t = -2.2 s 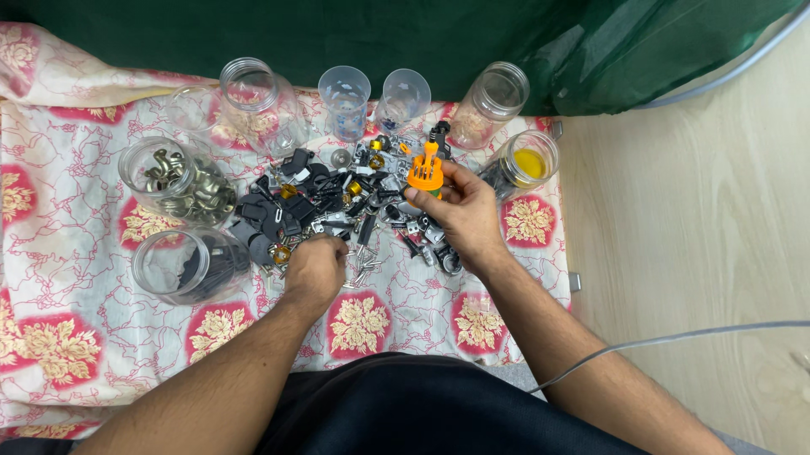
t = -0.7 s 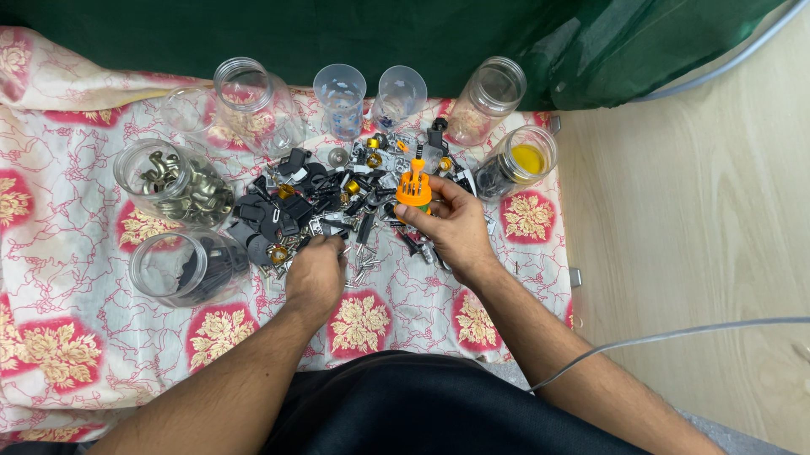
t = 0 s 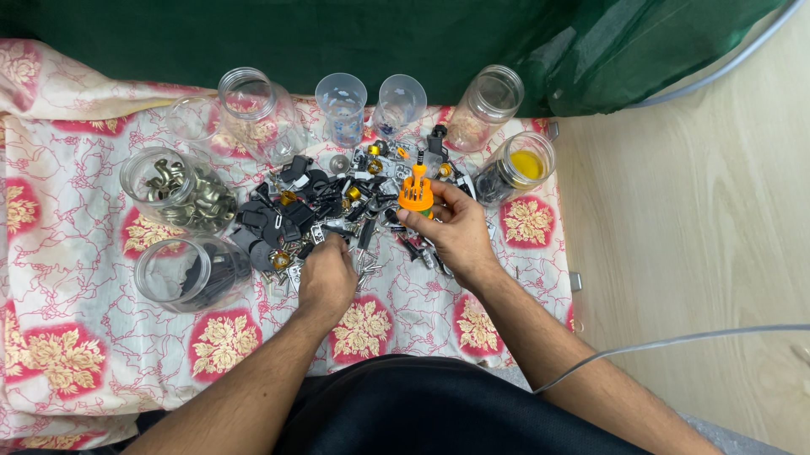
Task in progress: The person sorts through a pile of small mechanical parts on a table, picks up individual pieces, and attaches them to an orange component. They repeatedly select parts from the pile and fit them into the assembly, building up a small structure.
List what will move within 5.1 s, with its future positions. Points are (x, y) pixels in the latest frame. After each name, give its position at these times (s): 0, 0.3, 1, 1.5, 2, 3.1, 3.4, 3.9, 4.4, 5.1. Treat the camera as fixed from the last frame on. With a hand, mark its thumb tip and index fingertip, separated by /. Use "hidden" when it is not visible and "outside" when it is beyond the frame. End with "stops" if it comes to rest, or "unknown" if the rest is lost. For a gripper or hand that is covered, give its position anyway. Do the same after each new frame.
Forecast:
orange screwdriver bit holder: (416, 193) (415, 193) (415, 189) (417, 193) (415, 195) (426, 207) (431, 210) (431, 211) (417, 210) (417, 200)
small metal screwdriver bit: hidden hidden (382, 190) (400, 195) (402, 201) hidden hidden hidden hidden hidden
left hand: (344, 254)/(343, 254) (352, 239)/(355, 235) (373, 192)/(377, 180) (394, 204)/(392, 172) (395, 203)/(394, 186) (338, 271)/(341, 267) (342, 264)/(340, 256) (341, 261)/(335, 260) (357, 227)/(357, 220) (376, 196)/(381, 177)
right hand: (405, 215)/(414, 185) (403, 216)/(413, 184) (412, 214)/(422, 177) (413, 220)/(419, 178) (411, 223)/(419, 181) (421, 227)/(431, 196) (426, 230)/(437, 199) (427, 232)/(437, 203) (415, 232)/(425, 200) (418, 221)/(423, 188)

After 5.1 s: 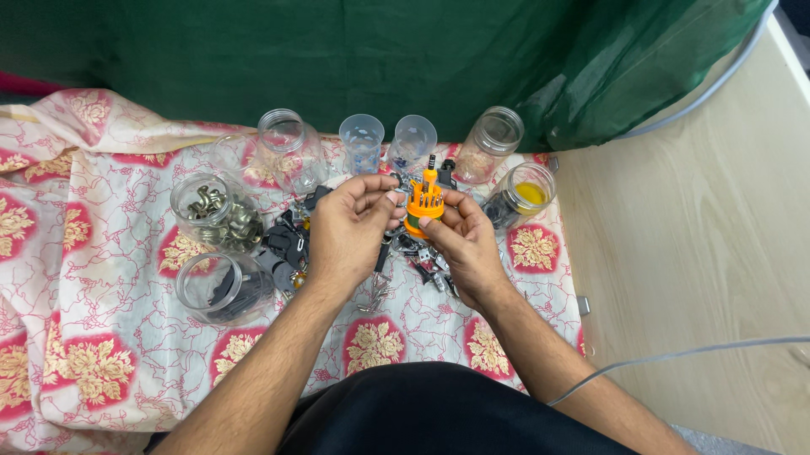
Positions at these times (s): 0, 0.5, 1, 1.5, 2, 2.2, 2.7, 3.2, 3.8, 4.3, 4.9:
orange screwdriver bit holder: (425, 203) (424, 205) (422, 208) (421, 211) (408, 243) (407, 250) (409, 257) (422, 253) (416, 238) (406, 237) (436, 235)
small metal screwdriver bit: (401, 192) (412, 196) (411, 200) (404, 219) (398, 237) (398, 241) (410, 219) (428, 229) (414, 212) (394, 206) hidden
left hand: (390, 196)/(395, 182) (406, 198)/(408, 187) (406, 202)/(406, 187) (400, 222)/(407, 202) (391, 242)/(391, 231) (390, 244)/(391, 235) (404, 224)/(405, 215) (422, 236)/(427, 221) (409, 217)/(408, 205) (390, 213)/(386, 203) (347, 242)/(348, 236)
right hand: (427, 221)/(431, 194) (424, 223)/(428, 196) (419, 226)/(421, 195) (420, 229)/(422, 201) (408, 258)/(408, 231) (410, 267)/(408, 241) (415, 275)/(409, 245) (420, 272)/(423, 233) (414, 258)/(416, 221) (403, 256)/(408, 222) (433, 250)/(443, 225)

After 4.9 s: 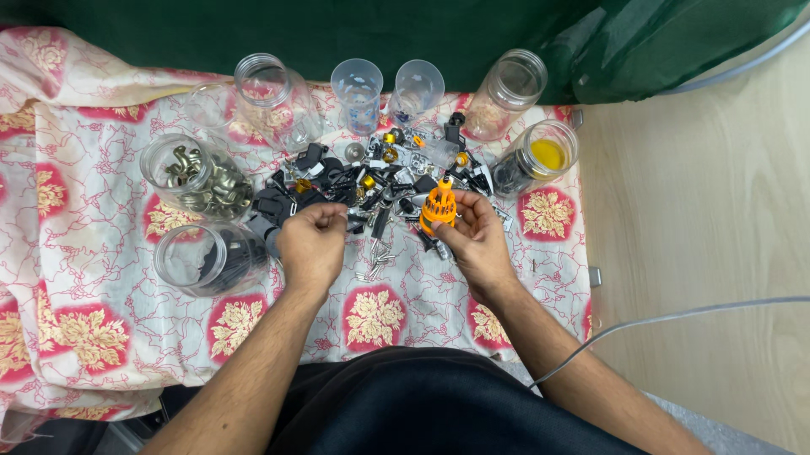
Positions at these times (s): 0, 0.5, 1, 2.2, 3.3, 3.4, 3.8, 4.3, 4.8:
orange screwdriver bit holder: (439, 209) (435, 215) (433, 213) (446, 201) (434, 217) (433, 219) (427, 226) stops
small metal screwdriver bit: hidden hidden hidden (375, 215) (410, 214) (409, 217) (412, 222) (417, 224) hidden
left hand: (340, 215)/(342, 208) (364, 248)/(367, 245) (365, 252)/(363, 255) (371, 222)/(369, 212) (396, 211)/(403, 193) (394, 218)/(405, 201) (403, 225)/(413, 200) (407, 231)/(415, 210) (397, 225)/(403, 197)
right hand: (435, 226)/(447, 196) (432, 232)/(444, 204) (430, 231)/(443, 203) (455, 216)/(446, 189) (451, 235)/(431, 194) (449, 238)/(430, 197) stops

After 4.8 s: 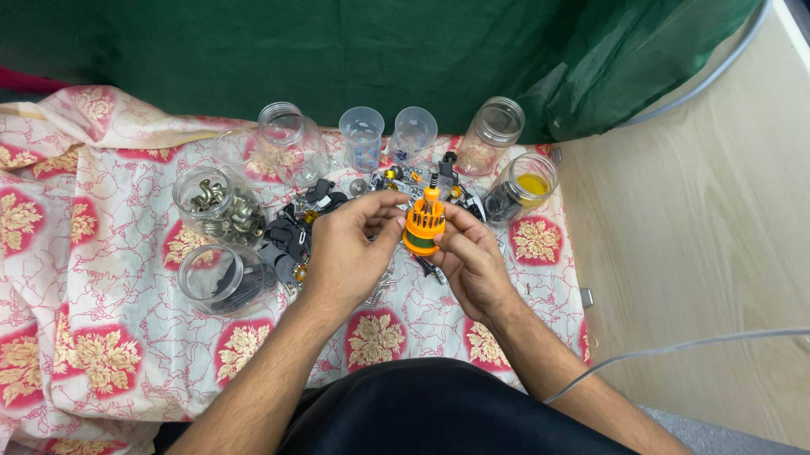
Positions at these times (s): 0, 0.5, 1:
orange screwdriver bit holder: (425, 222) (440, 212) (450, 226)
left hand: (400, 220)/(405, 196) (360, 239)/(363, 230) (384, 277)/(385, 266)
right hand: (439, 236)/(424, 205) (451, 226)/(444, 197) (459, 237)/(456, 212)

